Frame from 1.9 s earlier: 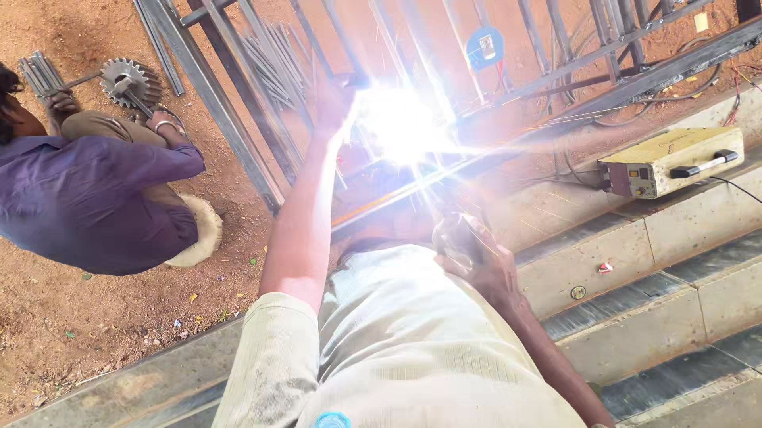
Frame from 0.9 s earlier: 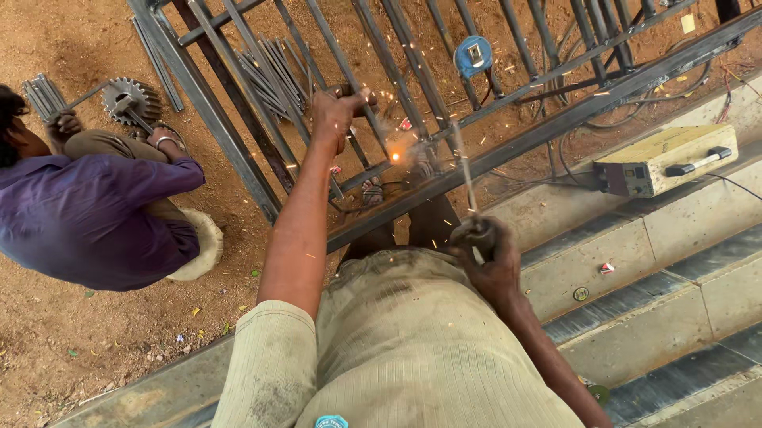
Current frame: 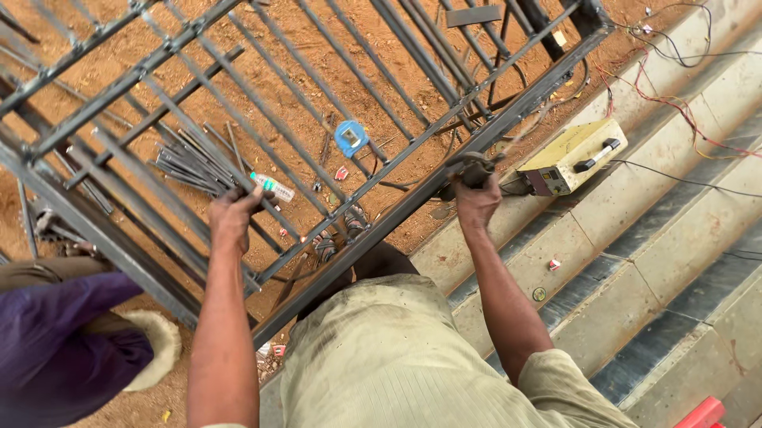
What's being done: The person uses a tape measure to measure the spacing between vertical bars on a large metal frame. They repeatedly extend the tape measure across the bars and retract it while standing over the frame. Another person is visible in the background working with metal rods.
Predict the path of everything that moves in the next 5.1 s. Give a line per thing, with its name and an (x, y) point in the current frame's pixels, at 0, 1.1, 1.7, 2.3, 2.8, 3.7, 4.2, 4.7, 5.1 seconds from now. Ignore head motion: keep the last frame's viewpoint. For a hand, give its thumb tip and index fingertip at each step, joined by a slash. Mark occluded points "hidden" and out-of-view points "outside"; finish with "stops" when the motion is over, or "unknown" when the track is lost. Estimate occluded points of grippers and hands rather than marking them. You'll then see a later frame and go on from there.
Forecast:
blue tape measure: (350, 138) (350, 138) (350, 138) (369, 119) (393, 104) (355, 126) (359, 151) (357, 162) (353, 181)
welding electrode holder: (469, 171) (441, 153) (461, 136) stops
square steel rod: (175, 207) (175, 207) (187, 202) (199, 196) (211, 192) (222, 152) (211, 148) (219, 150) (204, 142)
left hand: (260, 191)/(259, 186) (241, 196)/(240, 197) (267, 186)/(263, 188) (250, 207)/(232, 208) (248, 199)/(242, 202) (259, 161)/(267, 165) (249, 150)/(262, 162) (260, 150)/(263, 166) (258, 151)/(256, 160)
right hand: (452, 175)/(470, 167) (417, 174)/(440, 167) (423, 180)/(434, 166) (385, 152)/(365, 106) (393, 111)/(401, 96) (375, 124)/(375, 114) (375, 152)/(377, 139) (370, 168)/(374, 154) (363, 193)/(368, 176)

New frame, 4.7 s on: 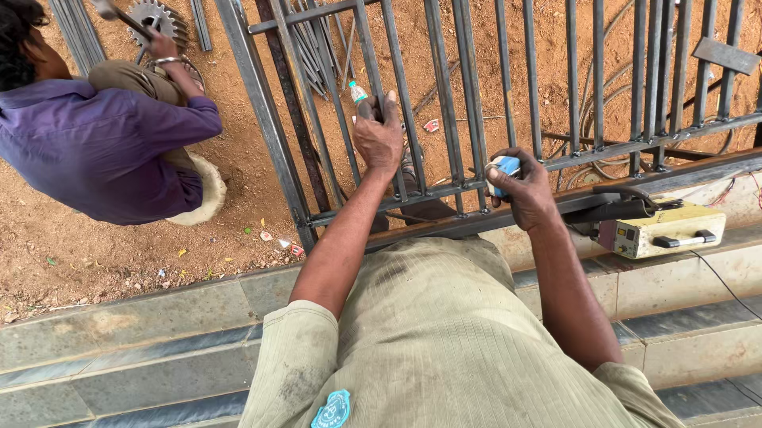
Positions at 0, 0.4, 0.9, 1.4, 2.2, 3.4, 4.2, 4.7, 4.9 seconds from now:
blue tape measure: (502, 174) (485, 184) (472, 194) (446, 230) (478, 260) (473, 241) (474, 233) stops
right hand: (491, 173)/(498, 159) (469, 191)/(476, 174) (453, 207)/(462, 189) (425, 244)/(441, 208) (439, 243)/(461, 214) (445, 235)/(470, 213) stops

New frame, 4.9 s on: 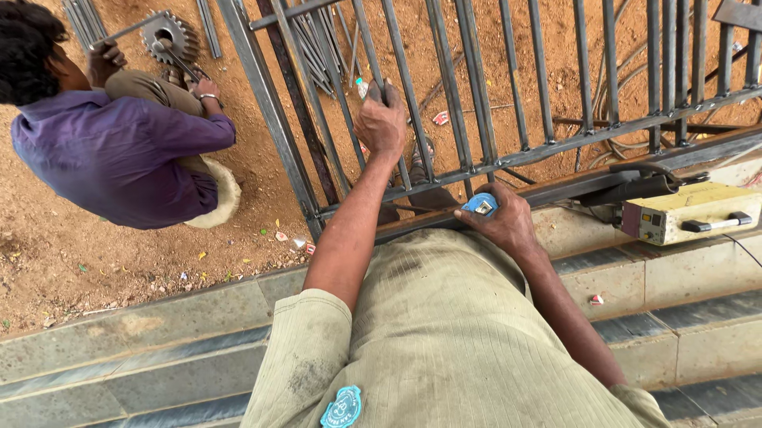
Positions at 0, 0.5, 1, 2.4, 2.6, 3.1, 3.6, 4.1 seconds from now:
blue tape measure: (480, 206) (480, 205) (481, 204) (478, 201) (478, 203) (475, 207) (478, 210) (609, 63)
square steel rod: (379, 83) (380, 84) (377, 75) (376, 76) (376, 75) (374, 89) (379, 105) (382, 100)
left hand: (389, 86)/(388, 96) (388, 83)/(387, 91) (381, 77)/(389, 93) (387, 78)/(390, 94) (387, 77)/(390, 95) (386, 91)/(391, 119) (384, 92)/(390, 110) (388, 88)/(395, 108)
right hand: (457, 217)/(481, 196) (457, 215)/(482, 194) (457, 213)/(482, 191) (456, 214)/(479, 193) (456, 215)/(480, 194) (456, 218)/(475, 202) (460, 220)/(477, 203) (551, 96)/(574, 62)

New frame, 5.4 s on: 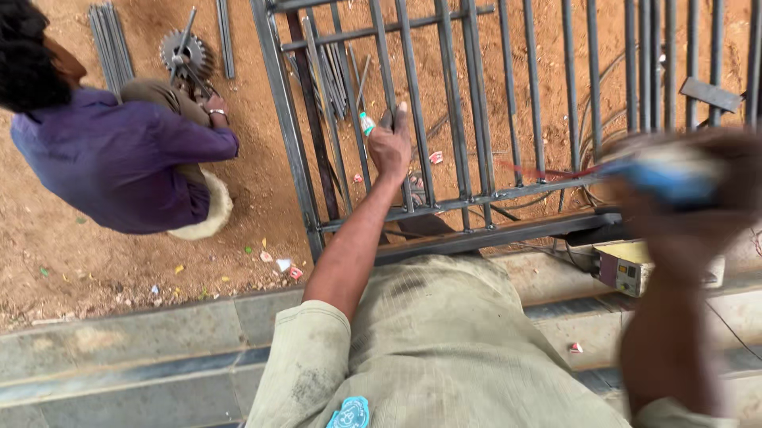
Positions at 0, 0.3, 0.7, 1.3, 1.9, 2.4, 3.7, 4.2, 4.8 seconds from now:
blue tape measure: (661, 176) (516, 239) (510, 236) (494, 238) (488, 241) (550, 140) (537, 116) (546, 121) (546, 121)
left hand: (404, 111)/(407, 120) (405, 111)/(408, 116) (407, 108)/(409, 114) (408, 107)/(411, 113) (408, 105)/(406, 111) (401, 105)/(402, 126) (399, 110)/(402, 125) (400, 113)/(398, 134) (366, 128)/(347, 127)
right hand: (588, 190)/(651, 164) (493, 244)/(519, 223) (485, 245)/(509, 223) (472, 248)/(494, 228) (466, 251)/(489, 226) (531, 145)/(547, 125) (538, 122)/(556, 104) (484, 170)/(491, 153) (405, 158)/(415, 130)

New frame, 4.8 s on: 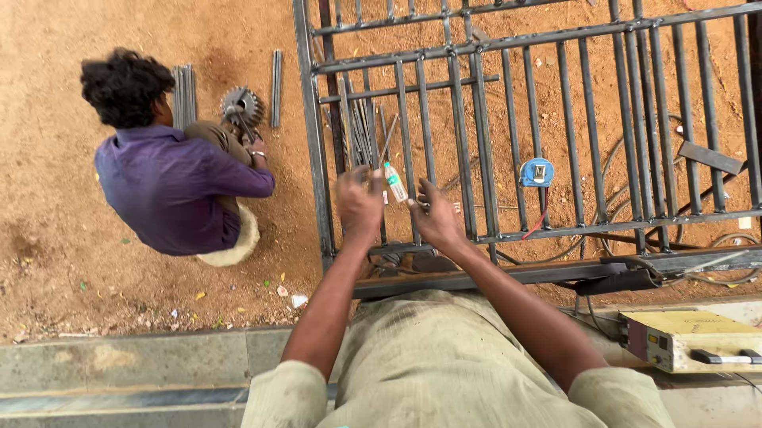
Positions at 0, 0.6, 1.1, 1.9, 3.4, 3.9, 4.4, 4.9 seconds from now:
square steel rod: (407, 155) (417, 165) (440, 181) (506, 145) (573, 106) (574, 114) stops
square steel rod: (351, 160) (363, 178) (372, 187) (396, 179) (397, 170) (400, 158) (404, 153) (405, 151)
left hand: (381, 174)/(365, 173) (372, 202)/(363, 203) (380, 206)/(378, 207) (401, 204)/(403, 204) (399, 201)/(399, 192) (407, 188)/(408, 182) (411, 179)/(413, 176) (411, 184)/(410, 187)
right hand: (413, 203)/(424, 180) (416, 188)/(420, 182) (445, 203)/(445, 205) (499, 177)/(504, 172) (569, 152)/(586, 140) (531, 193)/(551, 181) (526, 193)/(555, 172) (523, 195)/(553, 160)

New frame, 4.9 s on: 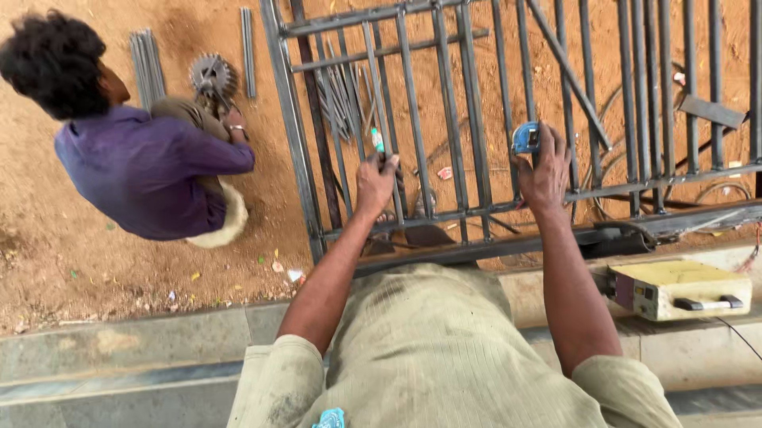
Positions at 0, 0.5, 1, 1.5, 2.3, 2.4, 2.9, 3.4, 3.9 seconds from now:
blue tape measure: (527, 138) (526, 138) (527, 136) (525, 134) (521, 151) (524, 152) (526, 152) (531, 138) (550, 207)
square steel rod: (383, 124) (389, 125) (390, 123) (389, 124) (389, 156) (390, 154) (390, 155) (393, 151) (391, 144)
right hand: (513, 162)/(544, 122) (510, 160)/(544, 121) (514, 159)/(546, 120) (510, 157)/(543, 120) (509, 172)/(527, 128) (511, 171)/(526, 130) (513, 171)/(529, 133) (540, 161)/(532, 125) (617, 262)/(537, 241)

